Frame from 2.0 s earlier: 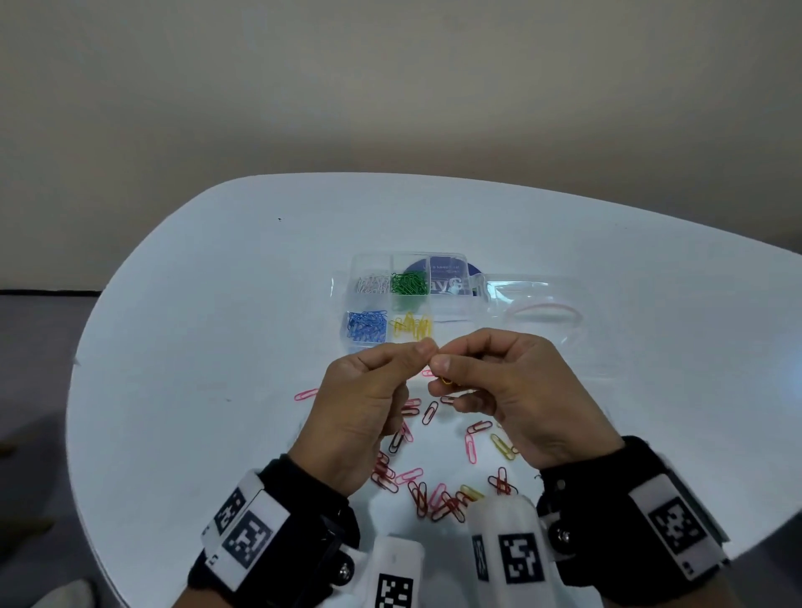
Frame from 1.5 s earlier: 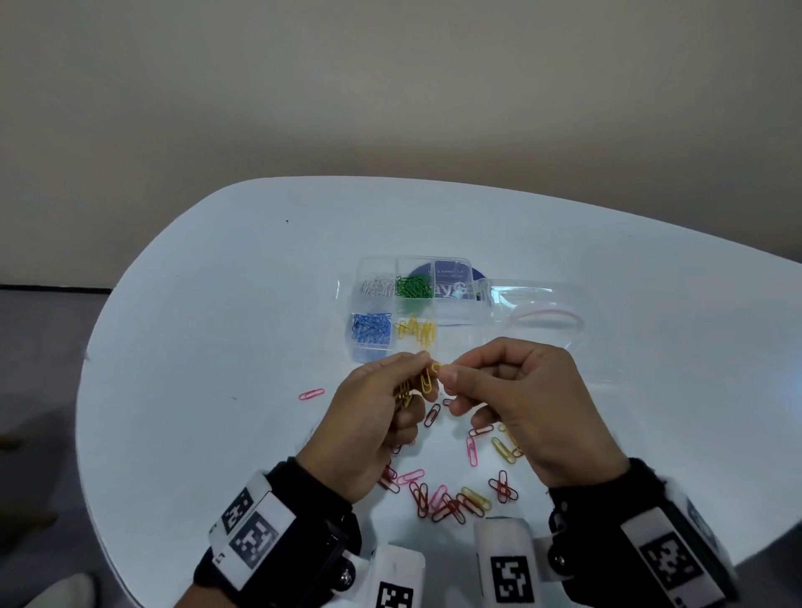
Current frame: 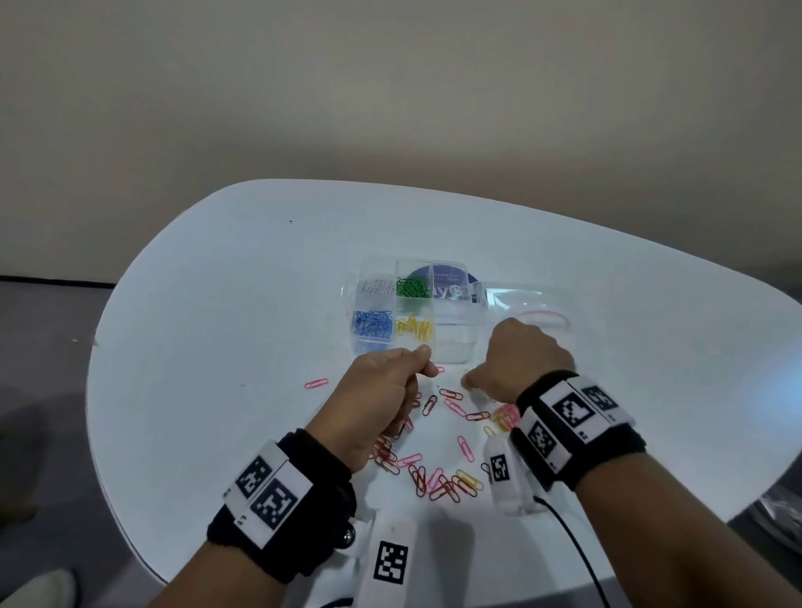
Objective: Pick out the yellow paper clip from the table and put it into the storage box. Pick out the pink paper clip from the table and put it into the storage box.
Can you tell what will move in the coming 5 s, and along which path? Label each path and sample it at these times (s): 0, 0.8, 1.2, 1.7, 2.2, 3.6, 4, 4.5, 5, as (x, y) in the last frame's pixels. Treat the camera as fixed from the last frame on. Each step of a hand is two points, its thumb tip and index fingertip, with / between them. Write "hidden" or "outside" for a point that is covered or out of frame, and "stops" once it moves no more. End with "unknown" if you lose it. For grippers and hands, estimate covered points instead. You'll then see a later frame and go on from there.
bunch of yellow paper clips: hidden hidden (439, 409) hidden hidden hidden (395, 357) (397, 325) (412, 323)
left hand: (422, 347)/(430, 375) (436, 351)/(437, 373) (450, 355)/(467, 376) (504, 394)/(499, 406) (494, 421)/(480, 421) (444, 294)/(439, 312) (416, 320)/(431, 330) (402, 279)/(393, 289) (403, 248)/(423, 258)
right hand: (469, 377)/(494, 359) (477, 382)/(488, 374) (467, 357)/(485, 364) (520, 413)/(528, 402) (509, 412)/(504, 414) (481, 480)/(481, 482) (438, 378)/(460, 383) (473, 316)/(484, 331) (518, 352)/(522, 368)

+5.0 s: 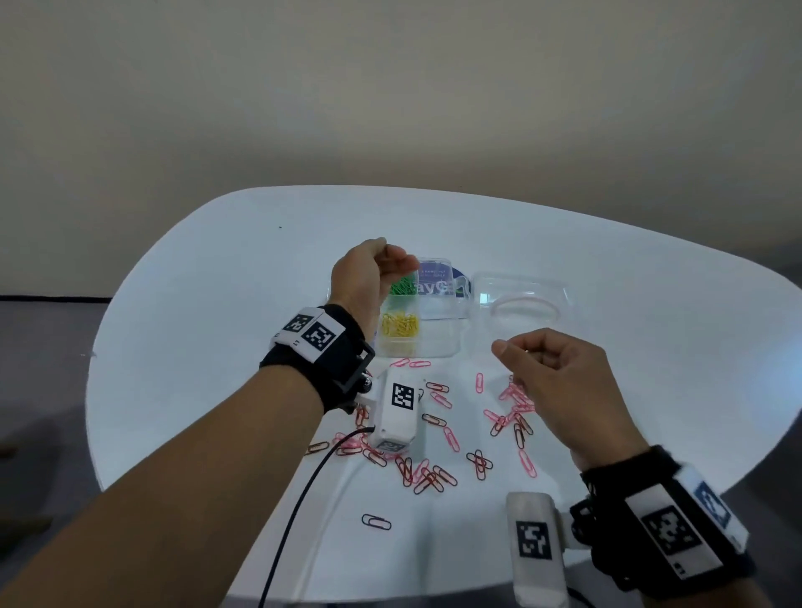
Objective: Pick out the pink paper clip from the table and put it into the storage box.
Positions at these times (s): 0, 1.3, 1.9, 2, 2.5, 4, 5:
left hand: (383, 247)/(402, 255) (392, 363)/(388, 372) (390, 378)/(371, 389) (377, 359)/(370, 372) (330, 365)/(323, 362) (327, 453)/(314, 444) (274, 331)/(331, 366)
right hand: (495, 342)/(501, 357) (429, 370)/(414, 355) (420, 374)/(407, 373) (414, 365)/(394, 359) (389, 372)/(402, 367) (400, 409)/(399, 407) (339, 411)/(343, 414)

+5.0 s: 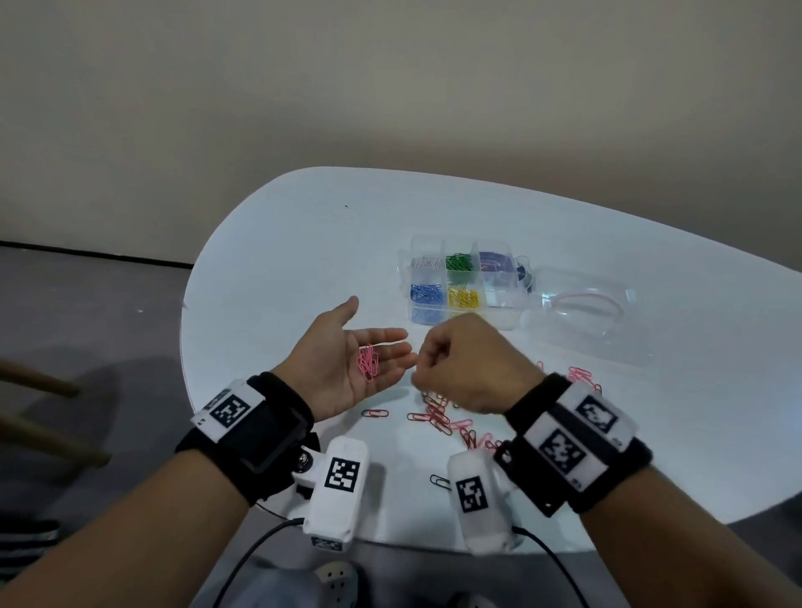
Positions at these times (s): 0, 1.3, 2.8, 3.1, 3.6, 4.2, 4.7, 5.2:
bunch of pink paper clips: (367, 362) hidden hidden hidden hidden hidden (467, 374) hidden
left hand: (359, 299)/(407, 337) (437, 410)/(429, 413) (500, 365)/(489, 386) (500, 440)/(464, 428) (483, 435)/(466, 419) (509, 418)/(486, 422) (489, 366)/(484, 369) (547, 338)/(536, 358)
right hand: (417, 377)/(420, 381) (492, 405)/(495, 412) (513, 417)/(514, 413) (528, 402)/(518, 400) (517, 395)/(524, 391) (531, 389)/(537, 380) (514, 387)/(520, 377) (612, 351)/(624, 365)

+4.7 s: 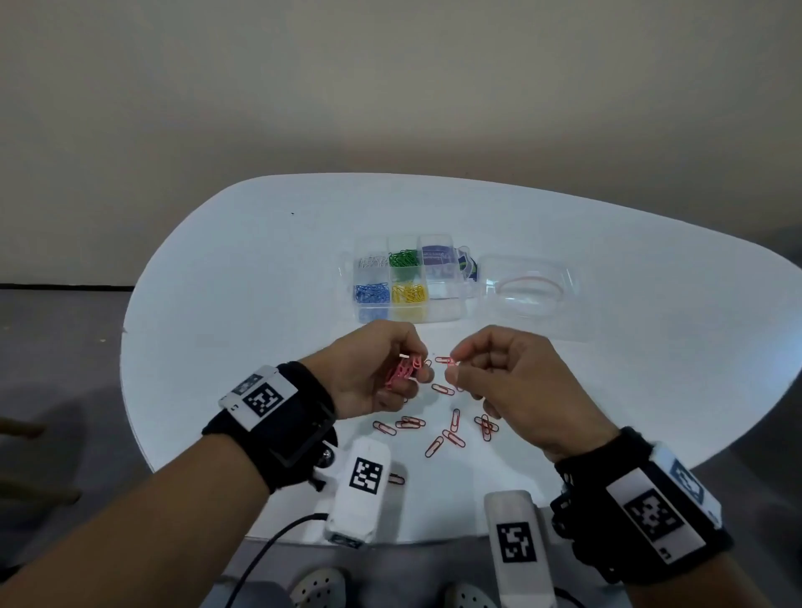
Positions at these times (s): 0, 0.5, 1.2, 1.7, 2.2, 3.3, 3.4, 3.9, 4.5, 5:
bunch of pink paper clips: (403, 369) hidden hidden (453, 321) hidden hidden hidden (492, 336) hidden hidden
left hand: (424, 358)/(418, 361) (482, 325)/(470, 345) (482, 381)/(472, 387) (458, 309)/(461, 309) (495, 328)/(473, 335) (482, 352)/(470, 342) (485, 355)/(473, 346) (507, 313)/(515, 317) (499, 304)/(492, 320) (534, 359)/(531, 364)
right hand: (447, 376)/(451, 365) (542, 331)/(554, 343) (522, 378)/(502, 371) (521, 348)/(509, 353) (524, 330)/(524, 341) (521, 375)/(533, 377) (523, 375)/(532, 378) (501, 294)/(515, 310) (519, 354)/(521, 351) (536, 353)/(533, 352)

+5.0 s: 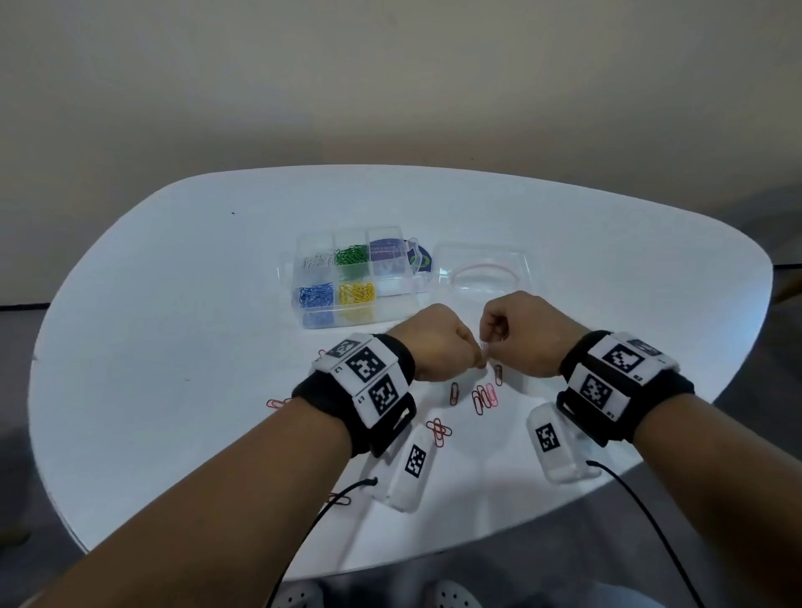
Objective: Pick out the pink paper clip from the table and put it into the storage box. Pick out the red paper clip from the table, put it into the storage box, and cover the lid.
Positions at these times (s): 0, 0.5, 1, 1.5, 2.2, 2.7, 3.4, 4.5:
bunch of pink paper clips: hidden hidden (413, 337) (363, 346) (279, 267) (328, 260) (385, 252) (385, 252)
left hand: (485, 354)/(483, 360) (489, 384)/(483, 371) (443, 319)/(433, 325) (364, 304)/(402, 305) (284, 241)/(275, 245) (358, 172)/(346, 183) (367, 171)/(379, 184) (225, 452)/(221, 421)
right hand: (490, 347)/(486, 346) (514, 335)/(514, 333) (452, 304)/(447, 302) (443, 272)/(444, 286) (419, 323)/(423, 325) (426, 334)/(436, 335) (440, 285)/(450, 292) (495, 369)/(511, 382)

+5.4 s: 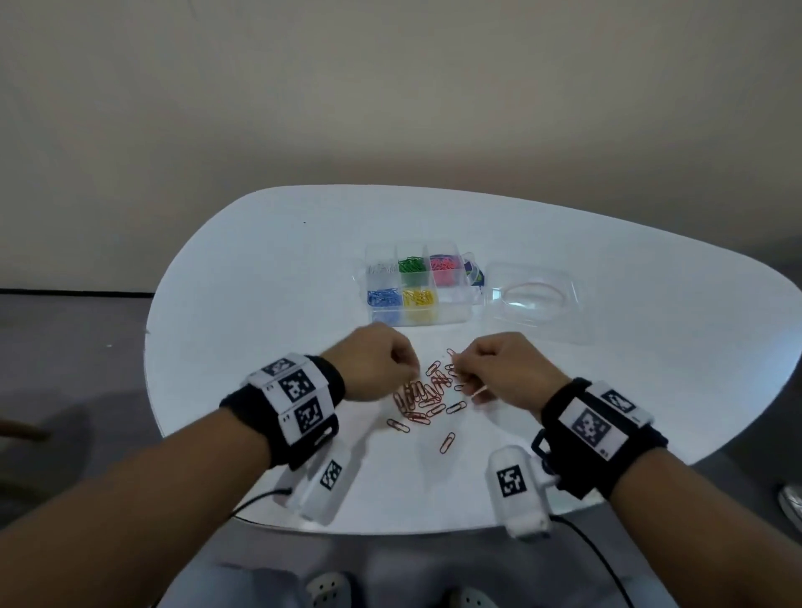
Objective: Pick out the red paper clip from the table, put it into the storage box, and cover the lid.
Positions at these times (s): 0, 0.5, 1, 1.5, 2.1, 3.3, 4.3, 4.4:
large bunch of red paper clips: (426, 394) (427, 400) (425, 399) (422, 386) (459, 284) (449, 294) stops
left hand: (420, 374)/(422, 380) (414, 385)/(417, 364) (402, 447)/(399, 365) (416, 397)/(412, 393) (395, 354)/(399, 357) (379, 431)/(384, 391) (421, 377)/(409, 387) (419, 374)/(410, 385)
right hand: (454, 362)/(460, 382) (451, 358)/(440, 366) (459, 465)/(459, 373) (428, 391)/(420, 387) (456, 281)/(452, 277) (432, 371)/(427, 383) (433, 380)/(430, 385) (433, 380)/(432, 384)

